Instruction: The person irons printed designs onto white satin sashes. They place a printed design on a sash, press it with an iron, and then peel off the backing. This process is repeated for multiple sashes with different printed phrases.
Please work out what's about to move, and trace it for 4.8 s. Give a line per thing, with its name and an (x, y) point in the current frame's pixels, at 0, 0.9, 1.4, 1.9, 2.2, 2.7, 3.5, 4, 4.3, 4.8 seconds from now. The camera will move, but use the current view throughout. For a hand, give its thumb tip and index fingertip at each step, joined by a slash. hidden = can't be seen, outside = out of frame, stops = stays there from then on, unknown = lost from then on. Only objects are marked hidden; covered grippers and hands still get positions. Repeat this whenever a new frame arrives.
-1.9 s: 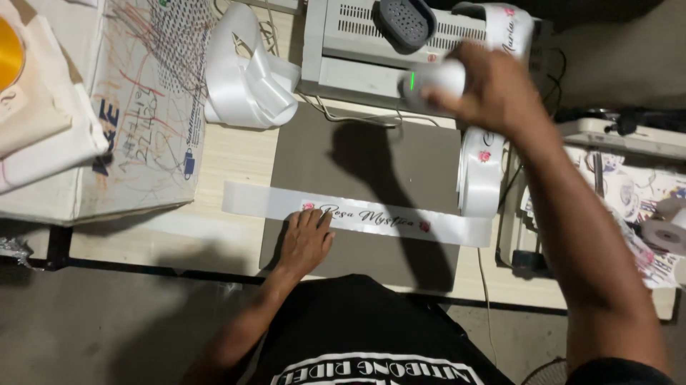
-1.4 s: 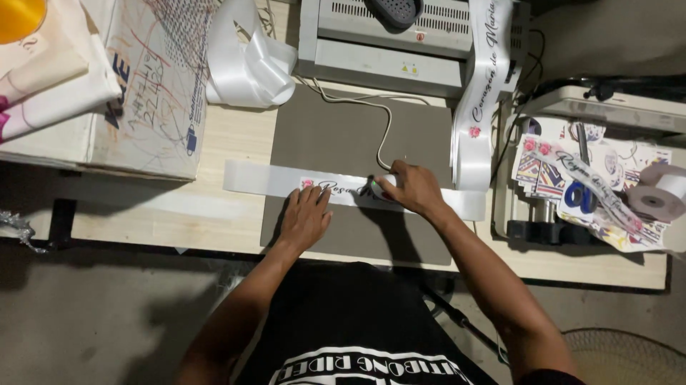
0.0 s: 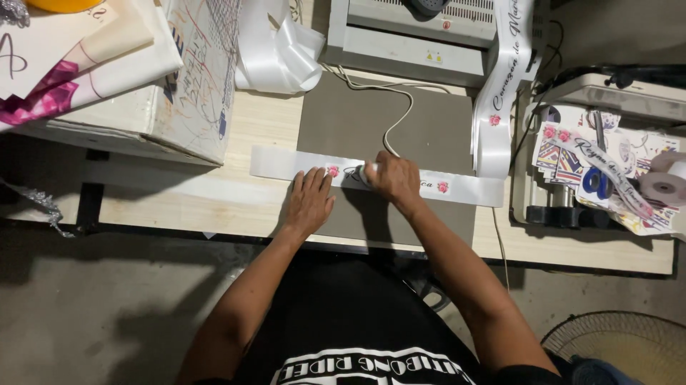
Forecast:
small white and red mini iron: (373, 173) (345, 166) (356, 169) (386, 173) (407, 175) (439, 180) (453, 183) (451, 183) (431, 178) (392, 173)
right hand: (367, 165)/(379, 166) (334, 154)/(348, 158) (347, 159)/(359, 163) (381, 162)/(390, 166) (406, 163)/(413, 168) (440, 168)/(444, 169) (456, 171)/(458, 174) (453, 171)/(455, 173) (432, 166)/(436, 170) (391, 161)/(399, 167)

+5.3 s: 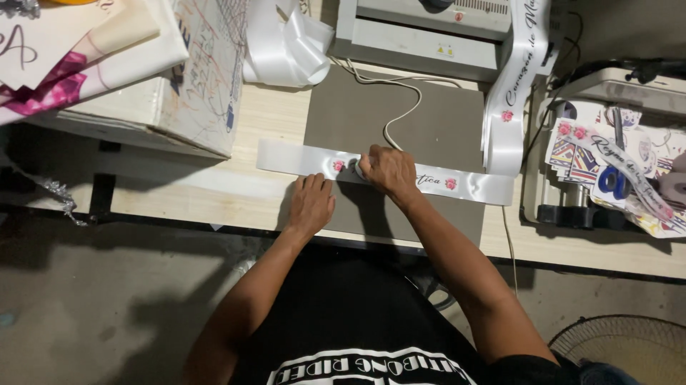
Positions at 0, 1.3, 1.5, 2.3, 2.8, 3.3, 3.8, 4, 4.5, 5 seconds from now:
small white and red mini iron: (370, 168) (342, 162) (341, 164) (343, 165) (351, 160) (346, 163) (394, 170) (415, 172) (448, 178) (452, 180)
right hand: (363, 155)/(375, 161) (332, 152)/(345, 157) (334, 154)/(346, 159) (335, 156)/(346, 156) (346, 149)/(357, 153) (335, 155)/(347, 156) (393, 159)/(401, 163) (415, 158)/(422, 164) (450, 168)/(454, 171) (454, 170)/(458, 173)

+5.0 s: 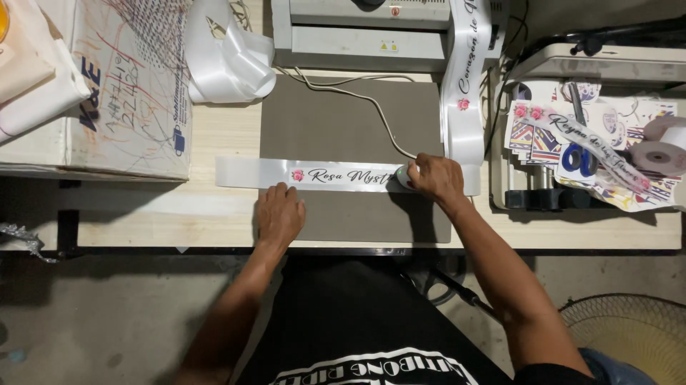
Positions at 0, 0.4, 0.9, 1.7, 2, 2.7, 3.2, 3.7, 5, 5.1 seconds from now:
small white and red mini iron: (412, 174) (396, 173) (356, 172) (395, 176) (408, 178) (391, 175) (344, 173) (310, 174) (340, 174) (349, 173)
left hand: (302, 203)/(293, 193) (313, 209)/(304, 197) (308, 210)/(302, 199) (309, 210)/(301, 200) (310, 210)/(303, 199) (311, 211)/(304, 200) (306, 213)/(300, 204) stops
right hand: (412, 163)/(418, 166) (394, 163)/(401, 166) (351, 164)/(362, 167) (394, 166)/(403, 170) (408, 168)/(416, 171) (389, 164)/(395, 166) (337, 163)/(350, 168) (301, 163)/(315, 166) (335, 163)/(346, 166) (346, 163)/(356, 166)

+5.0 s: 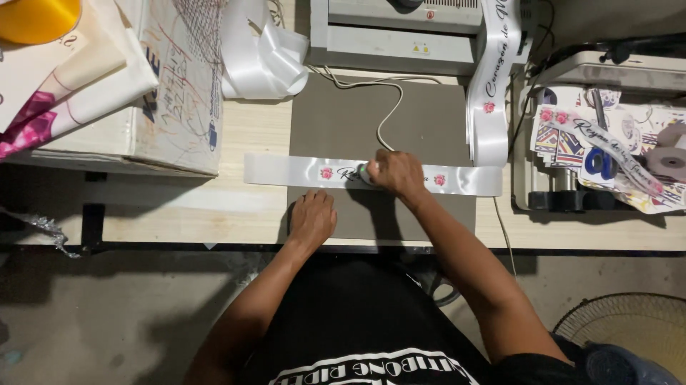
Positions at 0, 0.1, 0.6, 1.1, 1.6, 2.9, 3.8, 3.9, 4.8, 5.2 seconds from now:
small white and red mini iron: (374, 172) (382, 171) (423, 174) (430, 176) (403, 173) (334, 170) (430, 178) (432, 176) outside outside
left hand: (334, 213)/(330, 204) (336, 212)/(329, 205) (341, 213)/(336, 203) (344, 211)/(338, 204) (343, 211)/(337, 202) (333, 212)/(326, 208) (332, 207)/(325, 198) (333, 203)/(326, 199) (335, 165)/(330, 155) (337, 164)/(331, 154)
right hand: (370, 161)/(380, 164) (381, 161)/(389, 164) (425, 161)/(430, 162) (432, 164)/(437, 167) (402, 163)/(408, 164) (321, 164)/(332, 163) (433, 165)/(438, 166) (433, 164)/(439, 165) outside outside

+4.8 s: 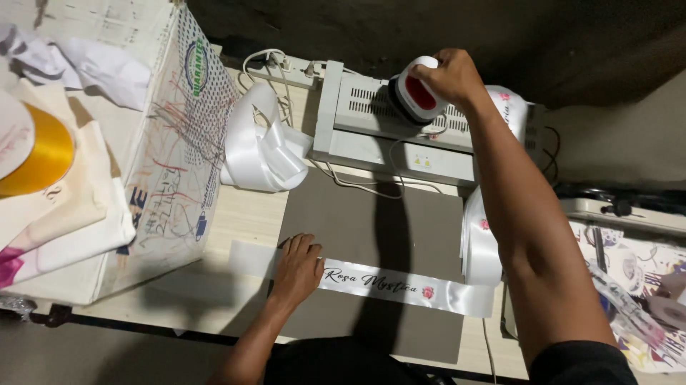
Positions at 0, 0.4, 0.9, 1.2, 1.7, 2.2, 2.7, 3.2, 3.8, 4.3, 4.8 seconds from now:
white satin sash printed Rosa Mystica: (364, 281) (364, 281) (364, 281) (364, 281) (364, 281) (366, 270) (375, 268) (375, 258) (366, 254) stops
translucent transfer backing strip: (371, 282) (371, 282) (371, 282) (371, 282) (371, 282) (371, 272) (381, 275) (385, 266) (375, 262) stops
left hand: (322, 260)/(318, 250) (324, 260)/(319, 248) (316, 255)/(314, 244) (302, 273)/(298, 263) (299, 290)/(295, 272) (279, 253)/(274, 227) (271, 250)/(273, 247) (264, 243)/(264, 243) (264, 239)/(253, 222) (303, 286)/(301, 269) (300, 290)/(300, 269)
right hand: (417, 69)/(429, 68) (405, 79)/(423, 75) (378, 194)/(378, 189) (337, 276)/(340, 270) (310, 277)/(311, 271) (452, 284)/(457, 257) (471, 287)/(468, 279) (477, 278)/(473, 274) (458, 267)/(472, 251) (309, 269)/(313, 265) (306, 267)/(308, 266)

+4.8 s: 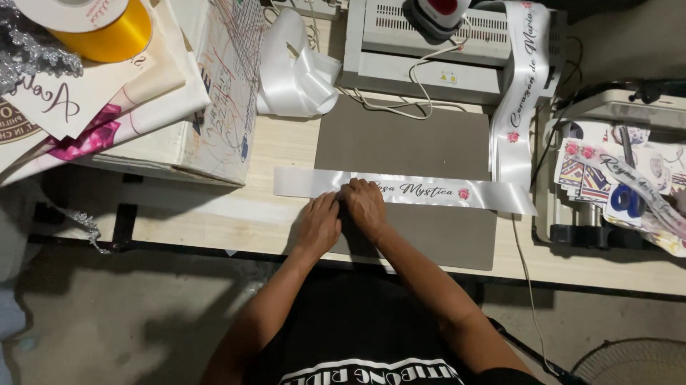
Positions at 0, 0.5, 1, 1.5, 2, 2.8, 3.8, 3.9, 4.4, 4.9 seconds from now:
white satin sash printed Rosa Mystica: (403, 189) (403, 189) (403, 189) (403, 189) (403, 189) (403, 189) (397, 188) (395, 188) (409, 200) (459, 243)
translucent transfer backing strip: (408, 190) (402, 192) (449, 175) (553, 164) (573, 159) (255, 216) (211, 213) stops
left hand: (338, 221)/(337, 201) (338, 220)/(337, 199) (342, 218)/(341, 199) (356, 211)/(347, 200) (376, 210)/(367, 186) (210, 204)/(215, 204) (302, 179)/(295, 155) (300, 181)/(294, 166) (371, 223)/(368, 230) (457, 164)/(493, 190)
right hand: (343, 198)/(345, 197) (352, 183)/(355, 184) (494, 169)/(485, 173) (640, 153)/(636, 157) (589, 162)/(585, 159) (319, 231)/(326, 234) (339, 224)/(341, 220) (345, 221)/(348, 221) (402, 195)/(393, 188) (494, 263)/(472, 252)

